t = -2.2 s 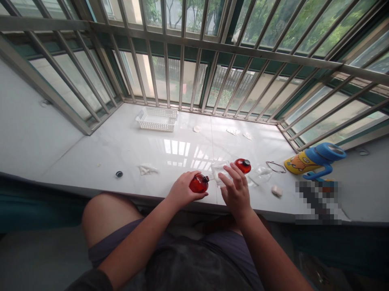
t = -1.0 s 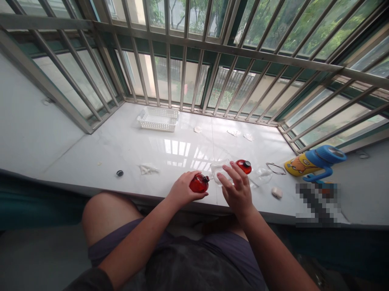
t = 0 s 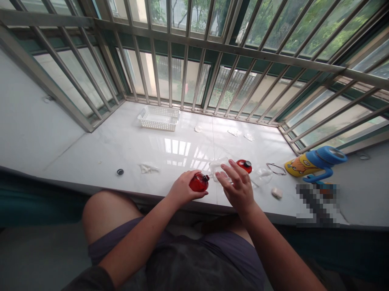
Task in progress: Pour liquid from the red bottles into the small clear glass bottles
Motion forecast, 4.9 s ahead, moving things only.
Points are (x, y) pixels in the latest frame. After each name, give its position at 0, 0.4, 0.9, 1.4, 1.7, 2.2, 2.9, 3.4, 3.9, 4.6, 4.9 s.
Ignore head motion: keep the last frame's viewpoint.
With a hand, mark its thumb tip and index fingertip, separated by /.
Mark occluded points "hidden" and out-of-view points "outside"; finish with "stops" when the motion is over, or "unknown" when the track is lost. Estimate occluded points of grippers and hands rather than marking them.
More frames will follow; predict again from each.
red bottle: (199, 183) (199, 183) (198, 183) (198, 182) (198, 182) (198, 182) (188, 175) stops
small clear glass bottle: (221, 171) (220, 168) (219, 167) (217, 166) (217, 166) (216, 168) (210, 182) (208, 182) (210, 182) (218, 184) (214, 183)
white pump top: (149, 168) (149, 168) (149, 168) (149, 168) (149, 168) (149, 168) (149, 168) (154, 169) (155, 169) (196, 182) (221, 197)
left hand: (207, 194)/(201, 173) (206, 194)/(201, 173) (206, 194)/(201, 173) (206, 194)/(200, 173) (206, 194)/(200, 173) (206, 194)/(200, 173) (197, 190)/(188, 164) (149, 171)/(154, 165) (149, 168)/(156, 165) (185, 184)/(190, 175) (208, 201)/(214, 190)
right hand: (223, 176)/(215, 176) (221, 176)/(215, 175) (223, 175)/(215, 175) (222, 174)/(213, 176) (219, 175)/(212, 177) (220, 177)/(211, 176) (204, 186)/(218, 173) (203, 187)/(216, 173) (208, 189)/(226, 174) (206, 203)/(214, 184) (216, 196)/(219, 189)

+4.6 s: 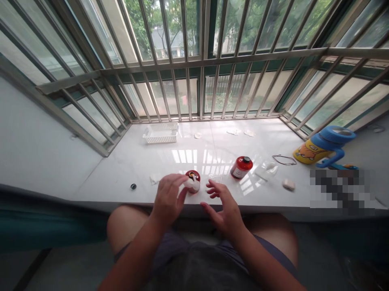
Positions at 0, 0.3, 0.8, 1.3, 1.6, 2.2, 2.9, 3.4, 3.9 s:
white pump top: (191, 184) (215, 193) (218, 179) stops
left hand: (185, 187)/(186, 178) (207, 200)/(210, 188) (214, 209)/(217, 188) (213, 205)/(216, 189) (212, 205)/(217, 187) (212, 205)/(217, 187) (212, 204)/(217, 188) (212, 204)/(217, 187) (175, 193)/(176, 186)
right hand: (205, 201)/(210, 183) (214, 194)/(216, 187) (216, 181)/(219, 176) (212, 179)/(216, 179) (217, 182)/(222, 181) (218, 187)/(224, 177) (218, 187)/(224, 179) (218, 186)/(227, 179) (217, 184)/(220, 176)

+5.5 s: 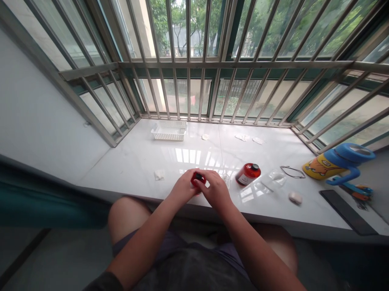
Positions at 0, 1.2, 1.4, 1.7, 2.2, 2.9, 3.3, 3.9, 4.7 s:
red bottle: (198, 181) (199, 178) (198, 178) (201, 179) (251, 198) (255, 176) (222, 160) (216, 162) (231, 152)
red bottle: (249, 174) (249, 174) (249, 174) (249, 174) (249, 174) (230, 161) (202, 152) (189, 150) (189, 150)
small clear glass bottle: hidden (221, 181) (221, 181) (228, 189) (280, 196) (268, 171) (246, 160) (243, 161) (255, 158)
small clear glass bottle: (272, 181) (272, 181) (272, 181) (272, 181) (272, 181) (250, 162) (215, 153) (204, 154) (204, 154)
black bottle cap: (199, 176) (199, 173) (198, 173) (201, 174) (254, 192) (259, 170) (224, 153) (216, 156) (235, 143)
black bottle cap: (255, 167) (255, 167) (255, 167) (255, 167) (255, 167) (233, 153) (203, 144) (189, 142) (189, 142)
white pump top: hidden hidden hidden hidden hidden hidden (250, 155) (246, 156) (260, 154)
left hand: (202, 189)/(200, 171) (205, 185)/(200, 169) (205, 185)/(199, 169) (206, 185)/(203, 169) (257, 211)/(256, 187) (261, 186)/(260, 167) (228, 165)/(225, 151) (220, 166)/(216, 153) (226, 170)/(220, 155)
right hand: (199, 180)/(197, 174) (214, 188)/(216, 182) (215, 184)/(219, 173) (222, 192)/(222, 186) (273, 192)/(279, 187) (262, 173)/(267, 162) (236, 162)/(238, 151) (235, 164)/(237, 156) (247, 160)/(249, 153)

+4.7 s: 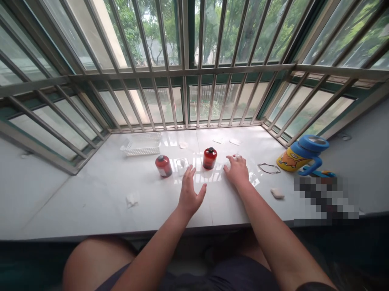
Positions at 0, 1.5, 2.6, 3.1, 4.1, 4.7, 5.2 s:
red bottle: (163, 167) (159, 183) (165, 181) (169, 182) stops
small clear glass bottle: (182, 164) (182, 164) (194, 191) (199, 201) stops
black bottle cap: (160, 158) (158, 174) (162, 173) (165, 175) stops
white pump top: (181, 159) (181, 159) (195, 184) (202, 193) stops
left hand: (204, 183)/(195, 167) (159, 172)/(163, 173) (166, 170)/(168, 171) (171, 171)/(170, 172) (172, 171)/(171, 170) (172, 170)/(165, 170) (171, 170)/(166, 167)
right hand: (226, 165)/(227, 157) (221, 159)/(225, 152) (189, 184)/(191, 180) (195, 189)/(203, 191) (192, 190)/(200, 193) (194, 190)/(199, 190) (195, 189)/(199, 190)

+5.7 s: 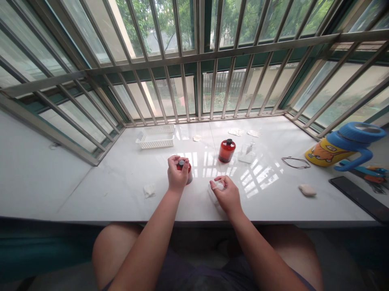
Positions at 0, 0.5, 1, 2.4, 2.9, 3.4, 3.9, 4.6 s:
black bottle cap: (181, 163) (180, 165) (177, 165) (159, 178) stops
white pump top: (219, 185) (220, 185) (219, 185) (219, 185) (219, 186) (222, 192) (220, 193) (218, 193)
left hand: (188, 161)/(181, 158) (188, 161)/(181, 161) (181, 159)/(184, 159) (162, 180)/(160, 180) (221, 216)/(213, 188) (215, 204)/(223, 188) (218, 204)/(217, 191) (222, 206)/(219, 187)
right hand: (212, 182)/(217, 183) (212, 182)/(217, 183) (213, 182)/(217, 183) (213, 182)/(217, 183) (213, 182)/(219, 183) (215, 197)/(222, 185) stops

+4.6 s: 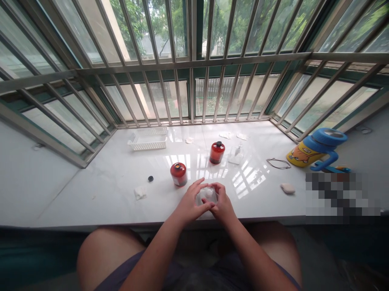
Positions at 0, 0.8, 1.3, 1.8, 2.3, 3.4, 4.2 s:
red bottle: (179, 174) (179, 174) (179, 174) (179, 174) (178, 174) (191, 206) (211, 215)
small clear glass bottle: (207, 198) (209, 196) (207, 198) (207, 198) (207, 198) (211, 206) hidden
white pump top: (208, 193) (205, 188) (182, 199) (160, 195) (141, 192) stops
left hand: (212, 205)/(209, 187) (208, 192)/(206, 184) (178, 200)/(184, 192) (145, 193)/(151, 185) (183, 181)/(172, 165) (199, 220)/(191, 193) (220, 248)/(209, 196)
right hand: (204, 199)/(212, 186) (205, 199)/(211, 187) (205, 199)/(210, 188) (205, 199)/(210, 188) (204, 199)/(209, 188) (204, 215)/(211, 193) (203, 226)/(212, 197)

